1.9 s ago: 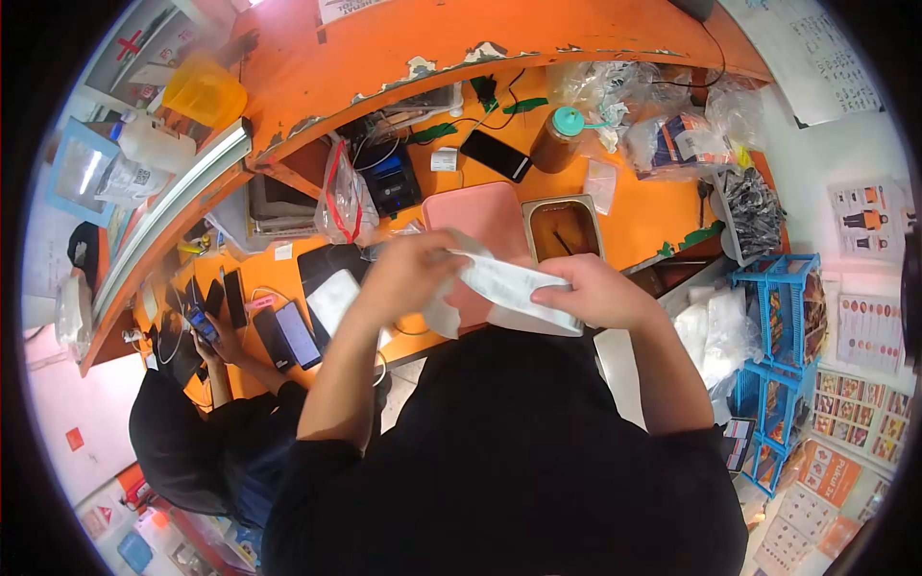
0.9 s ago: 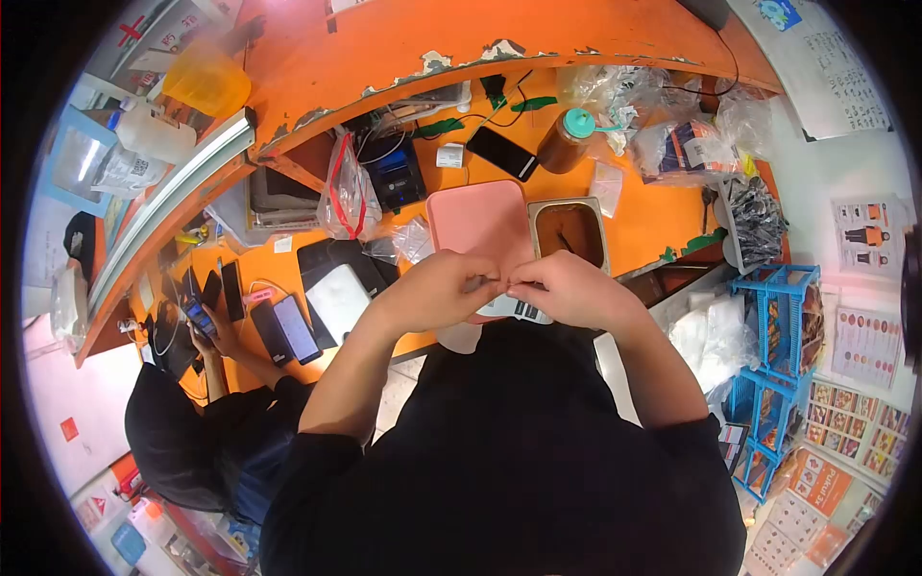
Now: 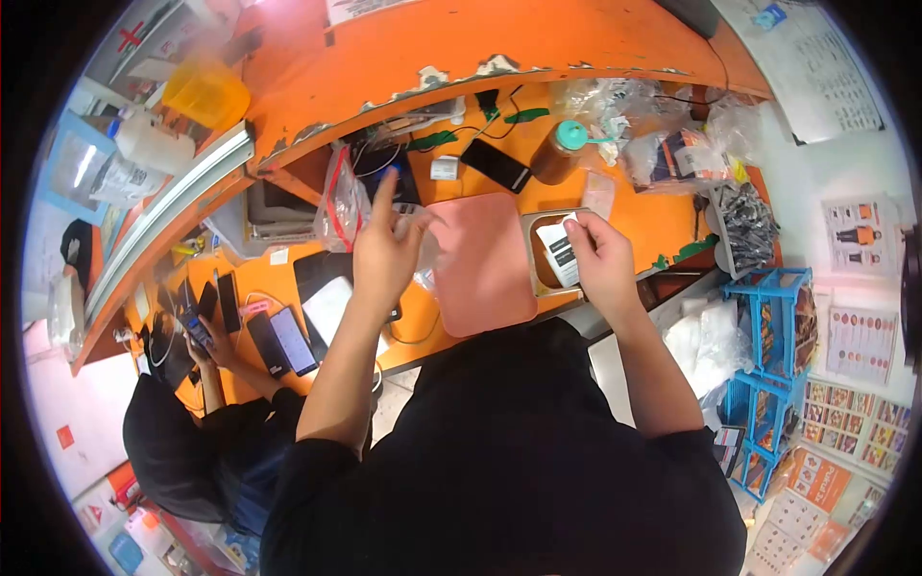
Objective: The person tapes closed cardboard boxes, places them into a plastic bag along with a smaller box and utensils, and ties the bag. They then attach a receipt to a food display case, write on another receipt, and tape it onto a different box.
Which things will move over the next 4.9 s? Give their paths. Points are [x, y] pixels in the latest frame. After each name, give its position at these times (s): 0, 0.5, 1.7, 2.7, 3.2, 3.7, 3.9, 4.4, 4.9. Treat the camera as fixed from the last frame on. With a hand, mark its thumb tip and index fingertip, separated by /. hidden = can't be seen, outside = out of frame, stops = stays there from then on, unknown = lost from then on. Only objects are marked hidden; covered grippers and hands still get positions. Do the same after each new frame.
first printed receipt: hidden [616, 321] outside outside outside outside stops
second printed receipt: hidden [594, 312] outside outside outside hidden hidden hidden outside
third printed receipt: [559, 253] hidden outside hidden hidden hidden hidden hidden hidden
left hand: [413, 216]/[401, 198] [638, 265]/[631, 263] outside outside outside stops
right hand: [567, 221]/[564, 223] [618, 342]/[619, 311] outside outside outside outside outside outside outside

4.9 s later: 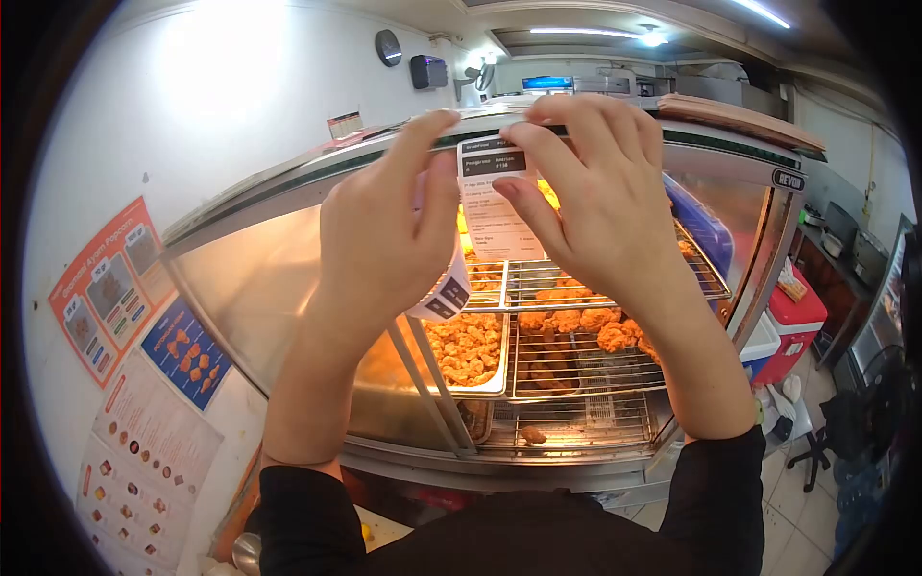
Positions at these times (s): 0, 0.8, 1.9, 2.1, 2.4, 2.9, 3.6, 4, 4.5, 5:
first printed receipt: [494, 204] [501, 166] stops
second printed receipt: [444, 288] [540, 420] [645, 308] [660, 233] [648, 263] [612, 209] [626, 254] [615, 165] [641, 190] [651, 165]
third printed receipt: hidden [449, 524] [613, 477] [575, 459] [573, 374] hidden hidden hidden hidden hidden
left hand: [446, 163]/[450, 126] [490, 382]/[470, 278] [588, 399]/[584, 389] [529, 369]/[516, 365] [645, 243]/[623, 233] [620, 164]/[614, 124] [652, 168]/[624, 142] [621, 150]/[613, 124] [636, 153]/[621, 135] [657, 158]/[646, 136]
right hand: [510, 179]/[523, 131] [535, 403]/[489, 378] [678, 227]/[654, 200] [651, 195]/[644, 166] [627, 292]/[627, 182] [600, 233]/[585, 235] [631, 288]/[619, 265] [655, 358]/[647, 337] [675, 414]/[669, 408] [685, 435]/[679, 433]

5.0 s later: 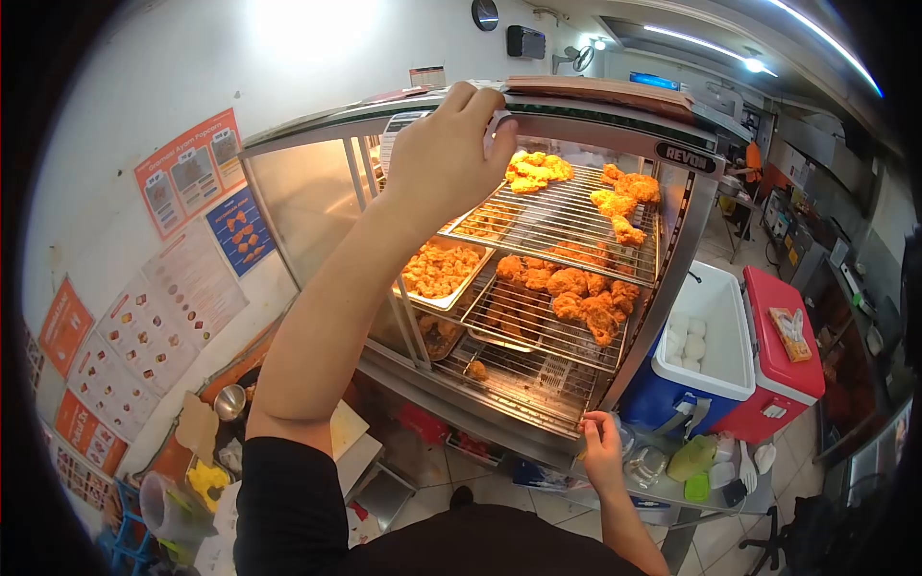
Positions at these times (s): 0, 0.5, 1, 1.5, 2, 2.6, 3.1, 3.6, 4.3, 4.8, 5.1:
second printed receipt: [497, 130] [499, 131] [500, 132] [492, 137] [500, 154] [498, 148] [477, 170] [465, 192] [487, 184] [498, 186] [490, 189]
left hand: [500, 124]/[498, 109] [476, 122]/[480, 109] [483, 109]/[483, 99] [481, 113]/[488, 105] [486, 116]/[492, 105] [480, 111]/[485, 103] [475, 105]/[476, 105] [481, 104]/[482, 104] [483, 104]/[487, 108] [486, 107]/[488, 112] [476, 113]/[484, 114]
right hand: [588, 418]/[584, 414] [582, 433]/[576, 430] [586, 448]/[582, 444] [580, 449]/[577, 445] [574, 448]/[571, 444] [555, 412]/[559, 403] [491, 165]/[526, 144] [444, 218]/[468, 200] [495, 218]/[499, 213] [525, 224]/[514, 205] [519, 221]/[501, 208]

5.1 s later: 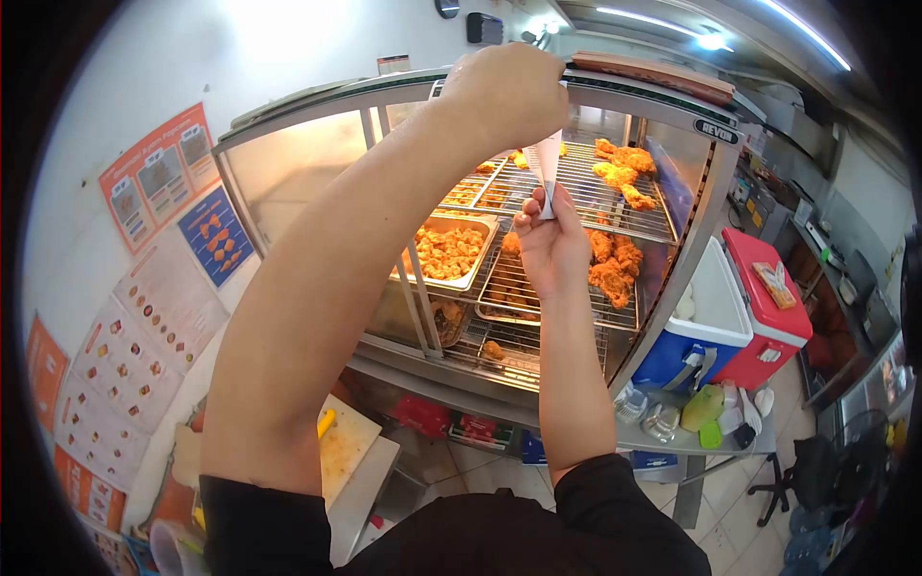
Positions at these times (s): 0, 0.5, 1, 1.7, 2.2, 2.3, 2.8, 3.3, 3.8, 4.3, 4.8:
left hand: [546, 81]/[543, 84] [543, 81]/[540, 70] [540, 82]/[540, 60] outside outside unknown
right hand: [565, 188]/[546, 176] [539, 186]/[523, 188] [525, 305]/[508, 310] outside outside outside unknown

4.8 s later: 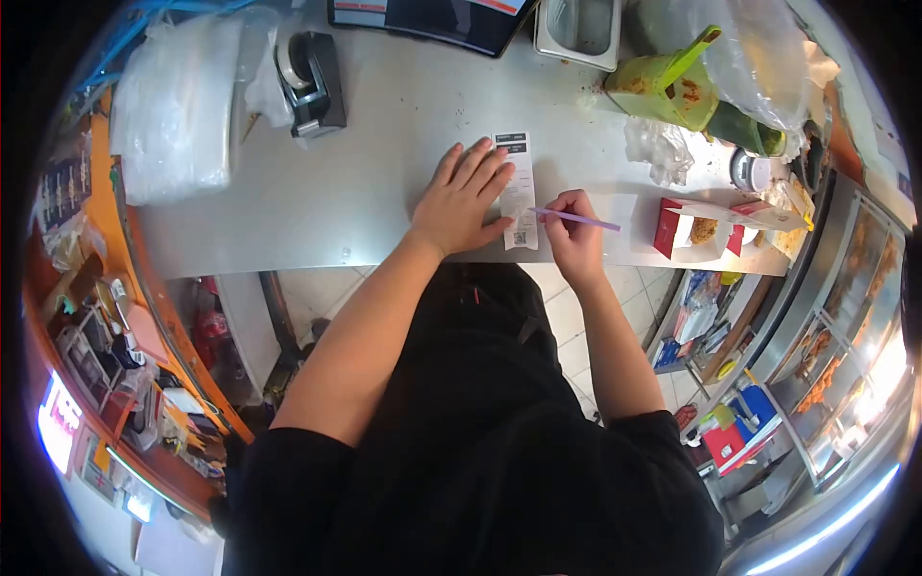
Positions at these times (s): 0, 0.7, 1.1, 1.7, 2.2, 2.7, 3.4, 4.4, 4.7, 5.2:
purple pen: [575, 217] [543, 217] [543, 239] [547, 234] [546, 239] [542, 244] [523, 123] stops
red and white cardboard meal box: [691, 230] [691, 230] [691, 230] [691, 230] [691, 230] [691, 230] [691, 230] [573, 221] stops
left hand: [508, 215]/[512, 164] [500, 220]/[511, 163] [502, 221]/[511, 162] [497, 224]/[503, 160] [495, 221]/[504, 159] [498, 225]/[504, 161] [509, 219]/[512, 161] [495, 230]/[499, 161] [393, 60]/[341, 34] [401, 2]/outside
right hand: [547, 208]/[554, 205] [513, 198]/[520, 195] [515, 216]/[523, 212] [521, 208]/[527, 205] [518, 212]/[524, 211] [520, 217]/[527, 215] [605, 226]/[640, 214] [555, 298]/[557, 290] [575, 364]/[575, 360] [554, 405]/[552, 405]

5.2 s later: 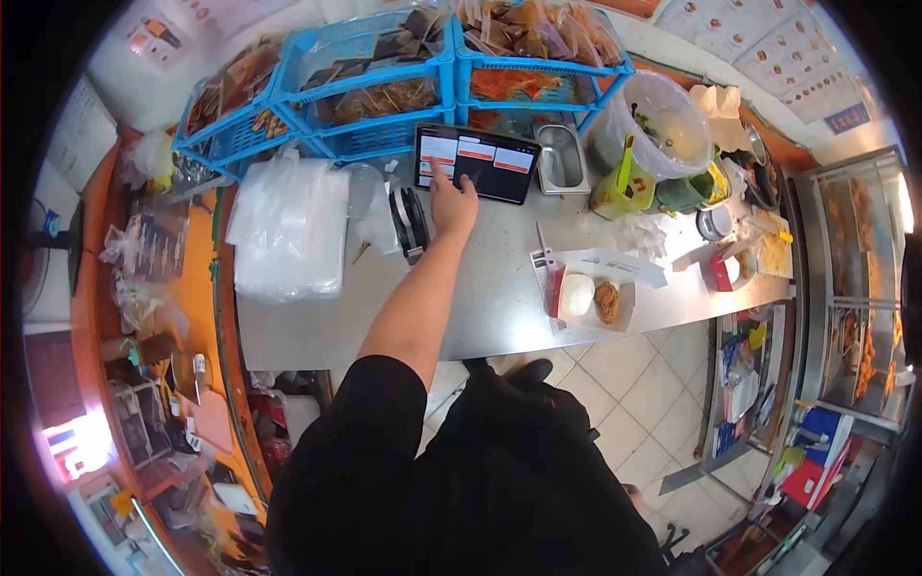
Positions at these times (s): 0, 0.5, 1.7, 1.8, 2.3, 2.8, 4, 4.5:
left hand: [464, 172]/[428, 152] [468, 170]/[440, 151] [574, 286]/[550, 266] [576, 285]/[552, 266] [576, 326]/[594, 295] [579, 321]/[595, 298] [579, 327]/[603, 300] [588, 335]/[601, 301]
right hand: [621, 481]/[620, 483] [685, 344]/[687, 335] [621, 288]/[630, 284] [621, 289]/[630, 285] [601, 329]/[605, 287] [604, 328]/[597, 298] [601, 327]/[600, 299] [616, 333]/[631, 320]

